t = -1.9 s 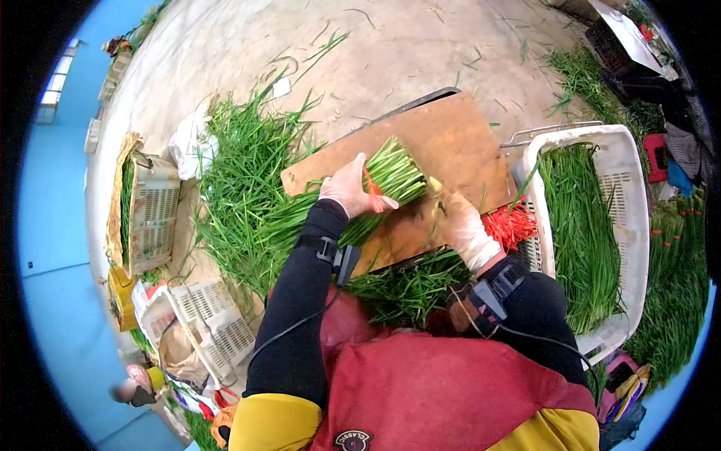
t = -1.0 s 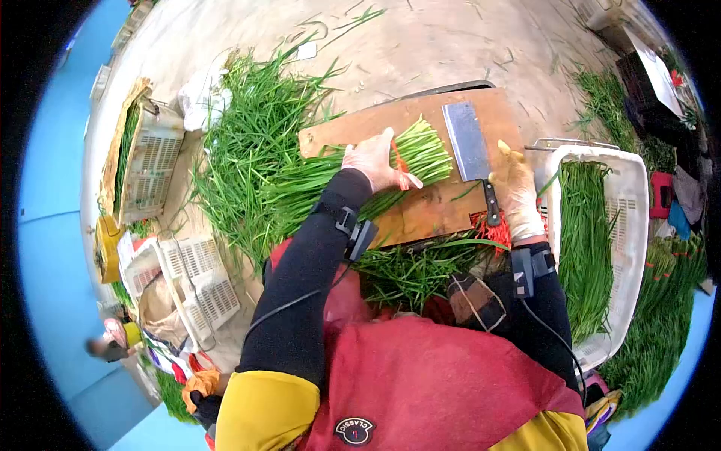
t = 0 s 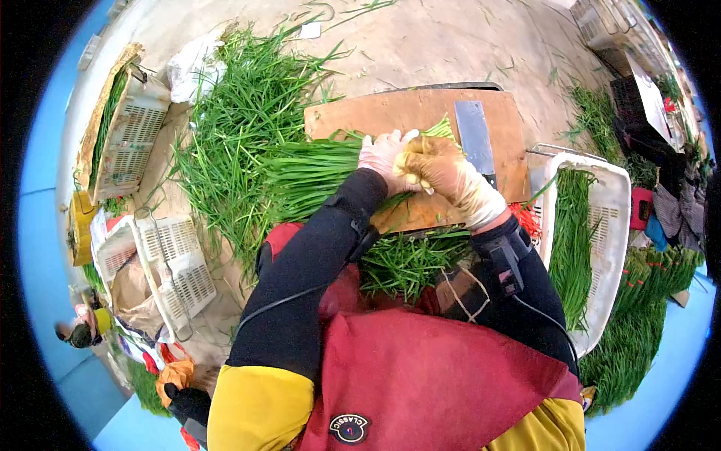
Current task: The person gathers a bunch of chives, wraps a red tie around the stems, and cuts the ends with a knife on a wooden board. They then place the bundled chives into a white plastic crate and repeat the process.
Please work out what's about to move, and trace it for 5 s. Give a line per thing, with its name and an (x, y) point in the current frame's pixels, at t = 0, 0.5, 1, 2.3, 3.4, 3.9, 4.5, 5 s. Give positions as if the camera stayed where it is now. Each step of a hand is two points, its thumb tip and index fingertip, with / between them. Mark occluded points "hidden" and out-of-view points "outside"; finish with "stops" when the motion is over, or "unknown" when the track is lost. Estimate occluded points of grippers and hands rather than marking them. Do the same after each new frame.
bunch of green chives: (349, 167) (357, 166) (356, 165) (354, 168) (354, 165) (359, 174) (359, 176) (359, 180)
red plastic tie: (420, 164) (421, 170) (429, 167) (431, 158) (419, 178) (429, 181) (427, 183) (438, 199)
left hand: (422, 187)/(412, 129) (424, 188)/(412, 128) (413, 186)/(409, 129) (416, 189)/(409, 130) (430, 177)/(408, 145) (435, 186)/(412, 144) (432, 189)/(414, 136) (433, 192)/(417, 137)
right hand: (405, 157)/(400, 161) (423, 188)/(435, 189) (422, 182)/(426, 181) (427, 167)/(430, 157) (413, 200)/(417, 205) (458, 151)/(454, 136) (505, 130)/(500, 130) (442, 147)/(447, 127)

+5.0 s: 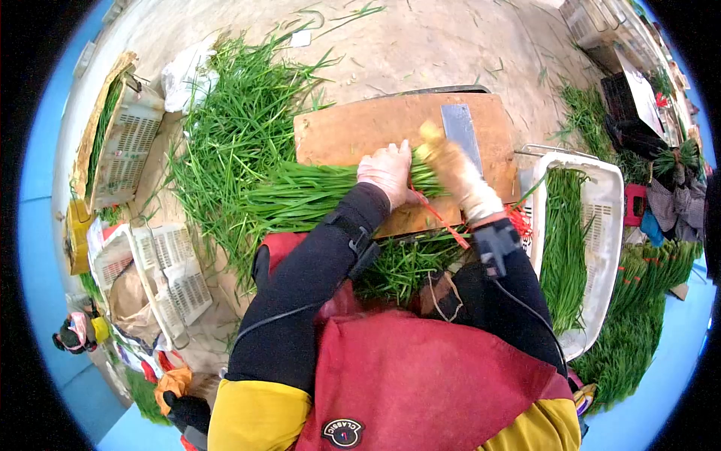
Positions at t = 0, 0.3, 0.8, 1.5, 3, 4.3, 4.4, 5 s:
bunch of green chives: (347, 186) (345, 186) (340, 190) (344, 183) (349, 193) (358, 177) (356, 179) (345, 182)
red plastic tie: (426, 203) (420, 197) (404, 190) (406, 185) (419, 188) (407, 160) stops
left hand: (420, 196)/(403, 142) (417, 193)/(400, 144) (401, 204)/(387, 153) (417, 182)/(397, 150) (412, 207)/(404, 170) (416, 186)/(402, 141) (414, 193)/(398, 136) (408, 193)/(392, 132)
right hand: (428, 151)/(433, 131) (442, 167)/(446, 165) (407, 223)/(400, 219) (410, 217)/(404, 218) (446, 168)/(434, 169) (474, 152)/(470, 138) (464, 154)/(463, 136) (423, 134)/(423, 126)

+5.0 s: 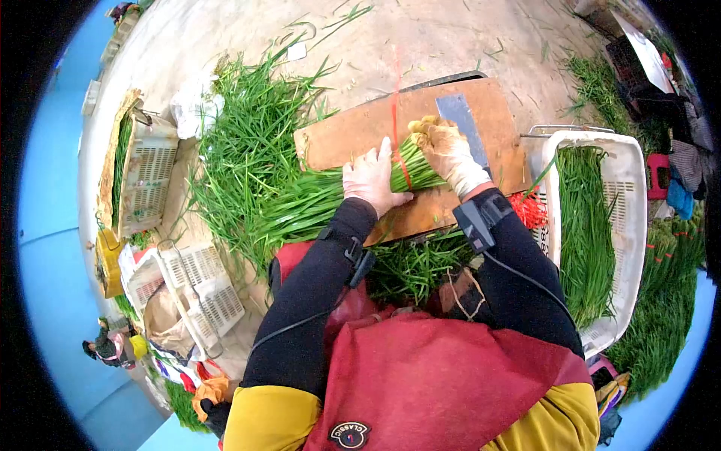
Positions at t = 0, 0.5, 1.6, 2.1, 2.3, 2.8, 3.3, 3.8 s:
bunch of green chives: (344, 192) (340, 193) (346, 194) (343, 200) (348, 202) (347, 189) (356, 190) (360, 184)
cleaver with black handle: (463, 130) (463, 130) (463, 130) (463, 130) (463, 130) (463, 130) (467, 143) (471, 167)
red plastic tie: (402, 166) (369, 128) (401, 161) (403, 157) (402, 159) (401, 162) (368, 156) (335, 152)
left hand: (408, 194)/(383, 136) (401, 166)/(395, 151) (404, 160)/(400, 145) (417, 201)/(406, 169) (406, 194)/(401, 180) (411, 191)/(387, 153) (440, 192)/(424, 122) (439, 191)/(421, 145)
right hand: (415, 133)/(417, 124) (379, 153)/(371, 145) (451, 165)/(447, 142) (415, 175)/(404, 168) (400, 192)/(384, 186) (449, 126)/(445, 105) (480, 172)/(490, 147) (490, 217)/(496, 171)

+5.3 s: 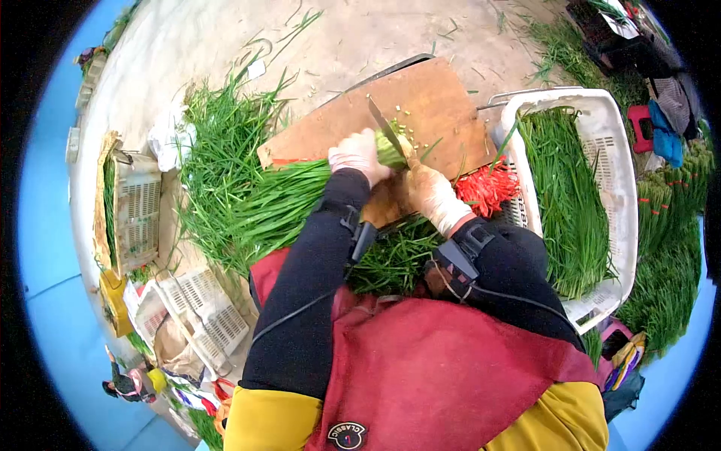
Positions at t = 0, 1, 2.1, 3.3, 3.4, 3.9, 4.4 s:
bunch of green chives: (318, 186) (252, 173) (305, 332) (236, 323) (235, 324) (230, 335) (216, 312)
cleaver with black handle: (389, 133) (376, 216) hidden (379, 210) stops
red plastic tie: (284, 162) (249, 175) (171, 318) (173, 324) (175, 325) (172, 339) (173, 355)
left hand: (388, 169)/(366, 140) (270, 191)/(235, 140) (188, 343)/(199, 299) (187, 336)/(184, 307) (188, 338)/(185, 309) (179, 349)/(172, 319) (172, 351)/(163, 327)
right hand: (413, 173)/(412, 143) (428, 208)/(425, 198) (382, 355)/(363, 301) (358, 382)/(352, 366) (361, 394)/(356, 381) (374, 401)/(366, 391) (431, 344)/(422, 335)

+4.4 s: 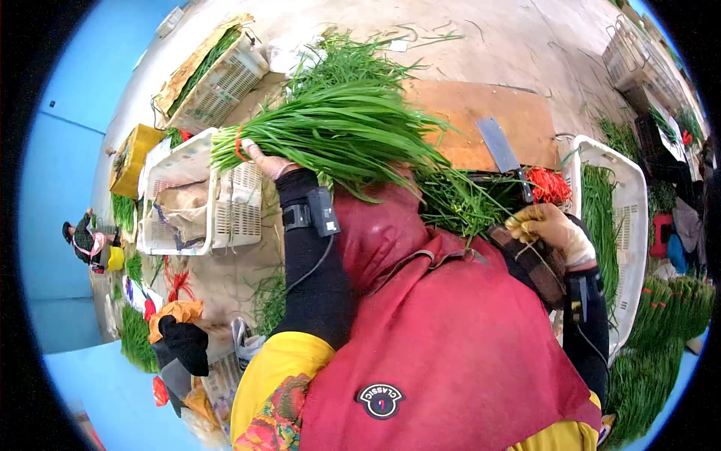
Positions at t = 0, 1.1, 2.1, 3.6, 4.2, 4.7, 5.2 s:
bunch of green chives: (329, 133) (306, 164) (292, 144) (300, 102) (441, 60) (520, 139) (425, 86)
red plastic tie: (239, 144) (220, 171) (224, 160) (274, 110) (436, 49) (517, 58) (342, 18)
left hand: (245, 137)/(259, 114) (220, 174)/(231, 156) (219, 162)/(225, 146) (267, 132)/(287, 108) (456, 70)/(417, 15) (526, 95)/(535, 57) (373, 42)/(395, 38)
right hand: (519, 224)/(509, 221) (416, 180)/(402, 168) (462, 148)/(459, 146) (259, 221)/(208, 191) (468, 141)/(476, 66) (519, 161)/(512, 139) (533, 190)/(525, 188)

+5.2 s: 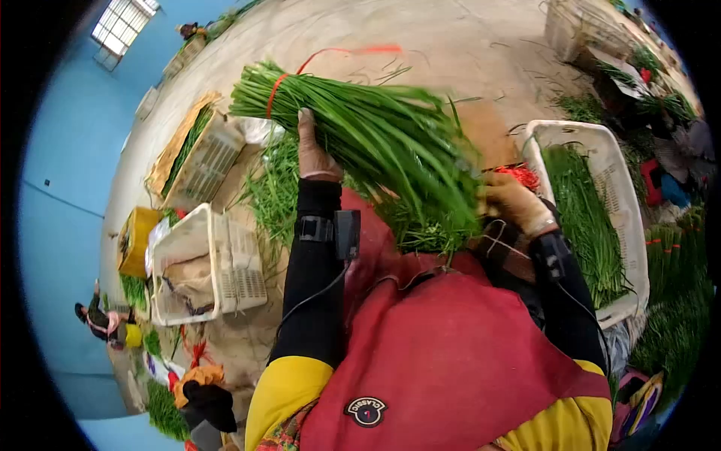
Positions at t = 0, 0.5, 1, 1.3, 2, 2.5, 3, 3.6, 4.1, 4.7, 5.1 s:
bunch of green chives: (360, 130) (336, 142) (376, 141) (429, 135) (639, 367) (544, 448) (521, 385) (507, 384) stops
red plastic tie: (275, 94) (254, 133) (340, 104) (432, 100) (666, 373) outside (559, 382) (534, 374) (534, 374) hidden hidden
left hand: (298, 109)/(319, 99) (282, 130)/(293, 122) (384, 142)/(379, 123) (438, 147)/(429, 101) (532, 231)/(542, 219) (525, 210)/(527, 199) (511, 194)/(508, 185) (520, 198)/(517, 190) (505, 193)/(499, 185) (527, 235)/(528, 217) (480, 249)/(486, 241)
right hand: (479, 188)/(472, 189) (505, 168)/(493, 168) (467, 157)/(477, 102) (513, 206)/(533, 118) (645, 390)/(652, 381) outside (548, 391)/(546, 406) (518, 438)/(530, 450) (521, 431)/(526, 441) (604, 347)/(603, 341) (580, 260)/(579, 249)

